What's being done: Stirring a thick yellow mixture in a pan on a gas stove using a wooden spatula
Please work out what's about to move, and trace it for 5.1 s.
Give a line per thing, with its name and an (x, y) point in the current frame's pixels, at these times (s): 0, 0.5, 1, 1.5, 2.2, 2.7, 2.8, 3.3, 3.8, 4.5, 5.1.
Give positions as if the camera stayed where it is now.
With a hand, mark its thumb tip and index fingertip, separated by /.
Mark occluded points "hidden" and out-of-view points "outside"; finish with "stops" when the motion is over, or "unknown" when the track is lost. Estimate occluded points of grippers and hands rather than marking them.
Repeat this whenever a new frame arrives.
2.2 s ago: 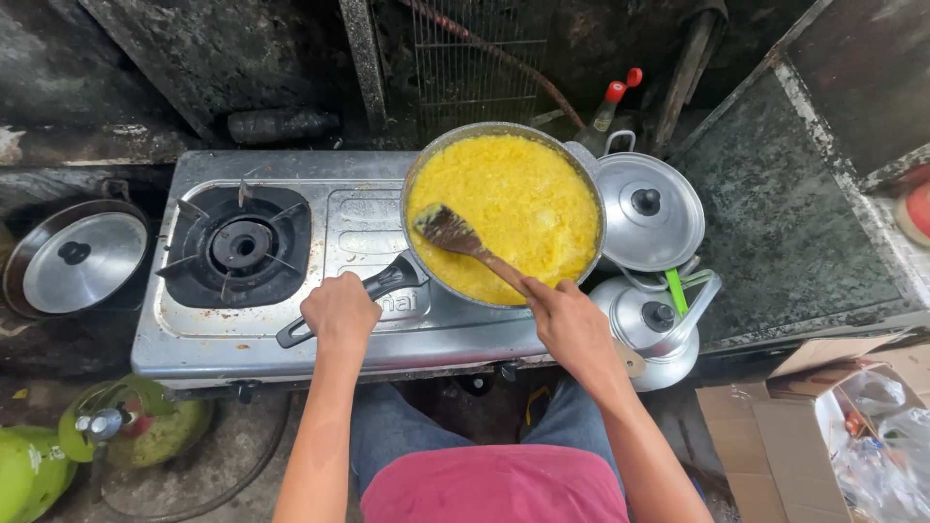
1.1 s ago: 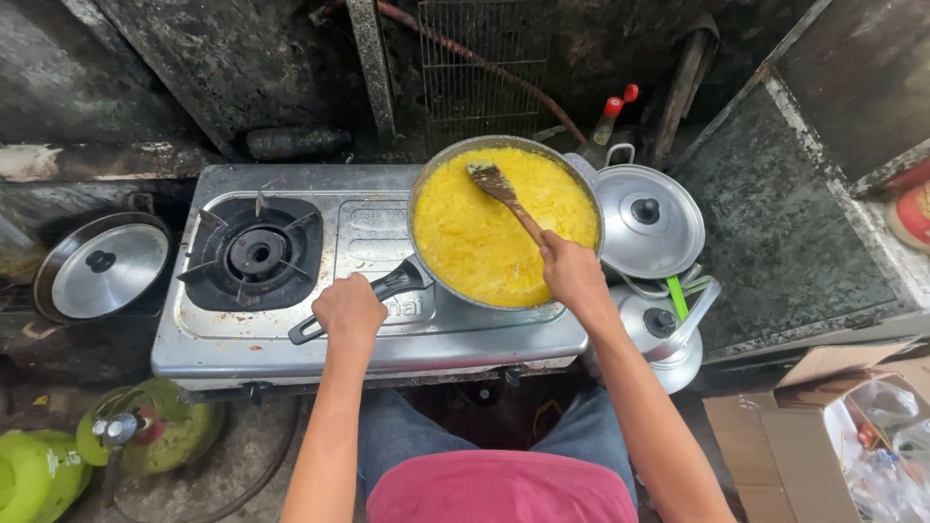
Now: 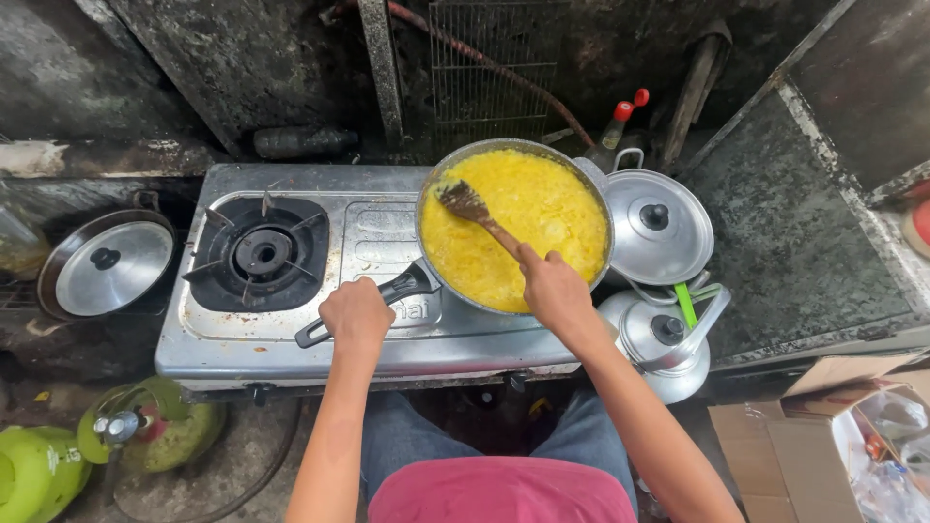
wooden spatula: (510, 243) (569, 270) (544, 297) (595, 296) (623, 310) (691, 292) (694, 297) (633, 295) (612, 290) (695, 301) (609, 290)
right hand: (525, 267)/(518, 248) (584, 293)/(579, 272) (562, 316)/(553, 298) (619, 323)/(610, 302) (651, 329)/(638, 311) (706, 305)/(692, 284) (712, 310)/(696, 285) (645, 306)/(630, 292) (637, 312)/(626, 294) (709, 320)/(696, 296) (626, 306)/(613, 292)

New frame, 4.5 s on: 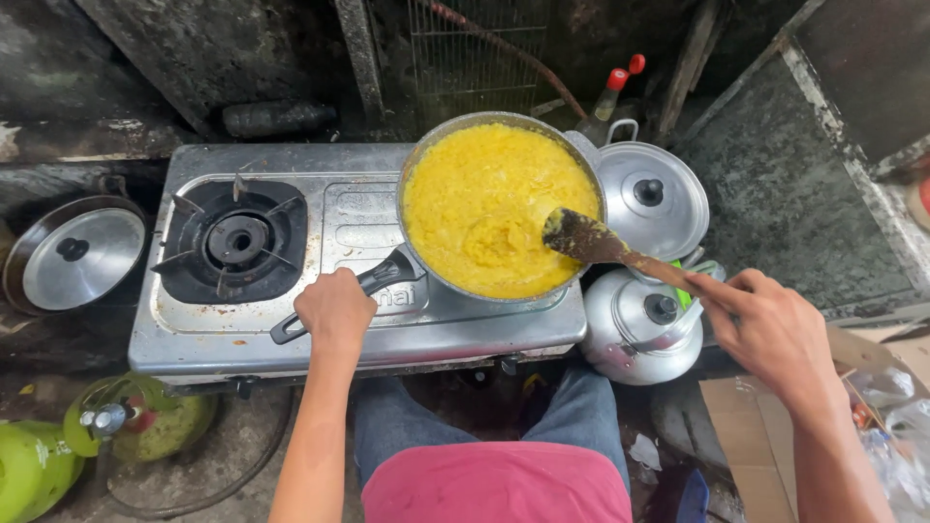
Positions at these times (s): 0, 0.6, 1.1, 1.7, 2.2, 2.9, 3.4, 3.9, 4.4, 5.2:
wooden spatula: (690, 282) (600, 272) (585, 276) (642, 278) (609, 277) (628, 286) (617, 284) (601, 285) (613, 265) (613, 285)
right hand: (704, 301)/(691, 276) (618, 288)/(605, 274) (609, 298)/(596, 281) (648, 289)/(637, 274) (628, 291)/(617, 277) (645, 296)/(637, 287) (620, 291)/(614, 275) (607, 300)/(599, 280) (639, 285)/(636, 269) (610, 290)/(610, 279)

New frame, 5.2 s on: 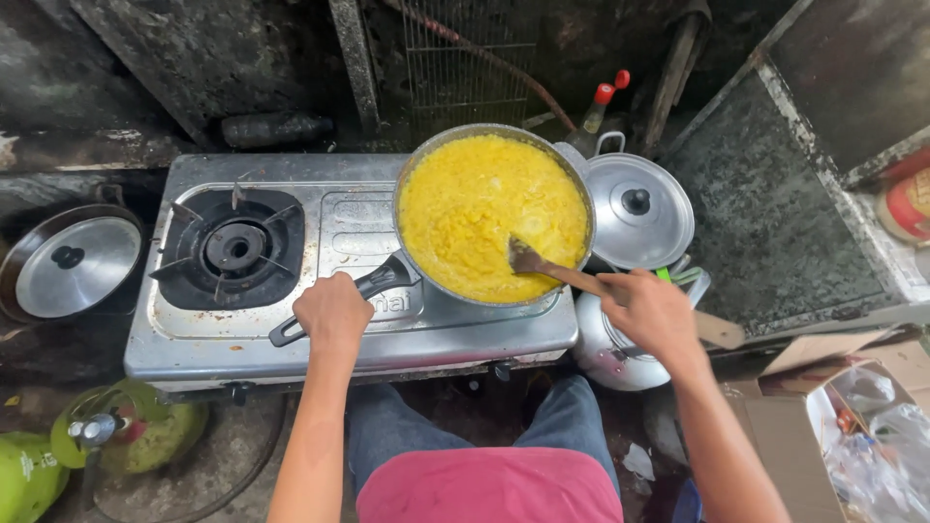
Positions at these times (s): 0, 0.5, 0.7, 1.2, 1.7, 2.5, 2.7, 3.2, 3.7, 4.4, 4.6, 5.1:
wooden spatula: (603, 289) (592, 282) (593, 283) (639, 280) (569, 292) (590, 267) (578, 266) (615, 310) (590, 305) (536, 290) (565, 298) (622, 302)
right hand: (600, 294)/(600, 284) (609, 299)/(607, 283) (611, 301)/(609, 285) (656, 291)/(650, 273) (564, 295)/(567, 285) (616, 287)/(597, 276) (594, 285)/(590, 270) (629, 325)/(621, 307) (603, 322)/(594, 306) (549, 309)/(542, 290) (574, 312)/(566, 297) (622, 309)/(618, 294)

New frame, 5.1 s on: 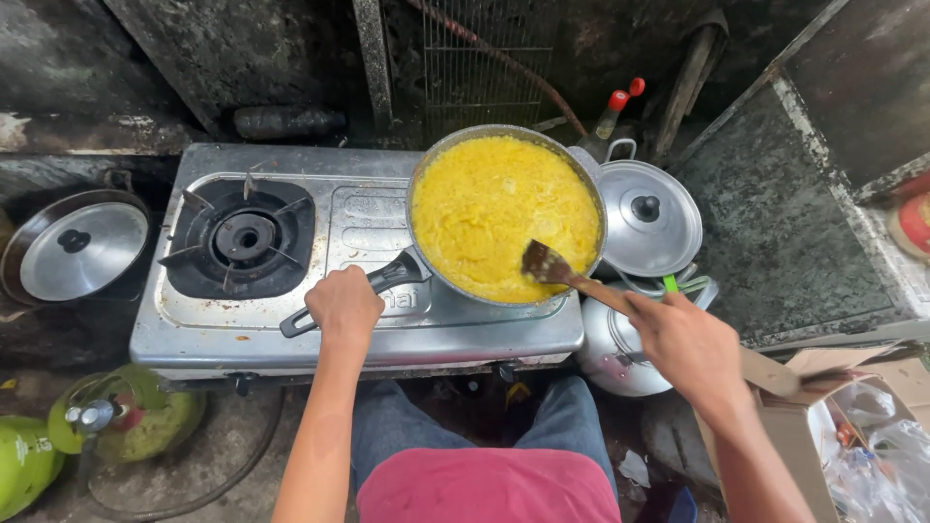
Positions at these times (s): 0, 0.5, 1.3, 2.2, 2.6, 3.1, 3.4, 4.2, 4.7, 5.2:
wooden spatula: (634, 308) (589, 294) (694, 294) (618, 278) (682, 282) (641, 247) (603, 252) (679, 234) (672, 253) (591, 285)
right hand: (634, 316)/(629, 300) (604, 308)/(597, 293) (687, 296)/(698, 302) (633, 284)/(618, 283) (678, 283)/(686, 288) (625, 245)/(621, 243) (572, 252)/(571, 244) (683, 239)/(659, 213) (644, 265)/(641, 254) (561, 288)/(561, 289)

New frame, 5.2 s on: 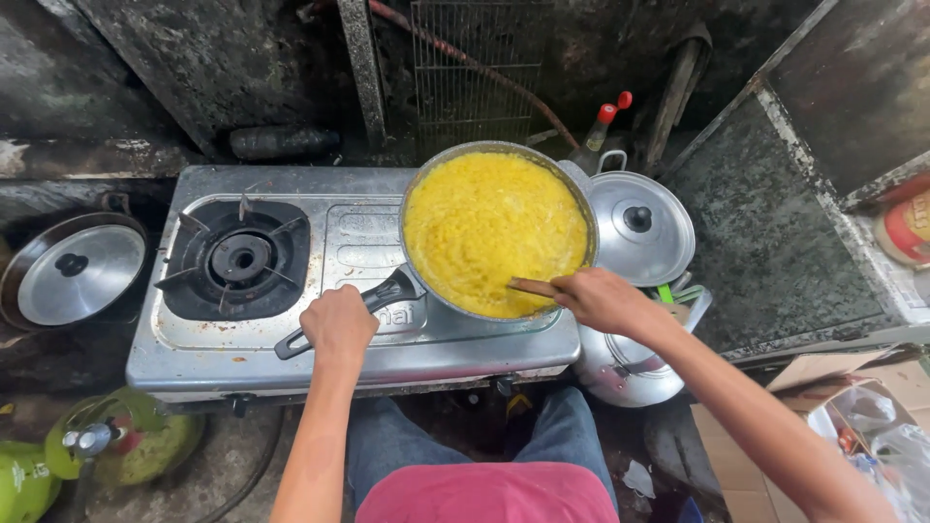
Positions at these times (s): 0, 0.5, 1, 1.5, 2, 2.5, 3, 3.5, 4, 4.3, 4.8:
wooden spatula: (584, 296) (579, 278) (614, 275) (610, 302) (534, 277) (559, 263) (632, 271) (644, 247) (590, 226) (592, 239) (659, 239)
right hand: (554, 300)/(555, 301) (570, 275)/(564, 269) (645, 290)/(628, 289) (615, 307)/(596, 300) (520, 283)/(523, 281) (574, 264)/(573, 292) (653, 289)/(663, 299) (642, 249)/(644, 246) (573, 223)/(576, 218) (588, 241)/(579, 232) (674, 238)/(668, 226)

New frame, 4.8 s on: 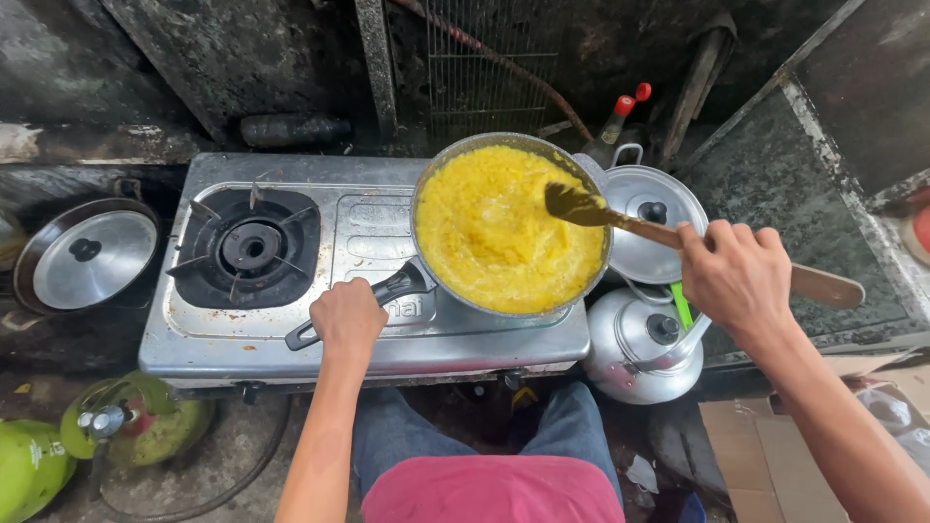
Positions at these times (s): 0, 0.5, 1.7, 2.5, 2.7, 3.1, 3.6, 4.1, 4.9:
wooden spatula: (676, 238) (622, 230) (664, 240) (589, 187) (595, 198) (642, 207) (631, 189) (606, 217) (682, 218)
right hand: (692, 238)/(686, 225) (604, 229)/(611, 232) (677, 249)/(676, 226) (568, 198)/(563, 188) (572, 212)/(568, 200) (653, 214)/(641, 200) (611, 190)/(613, 192) (582, 224)/(578, 216) (684, 226)/(670, 223)

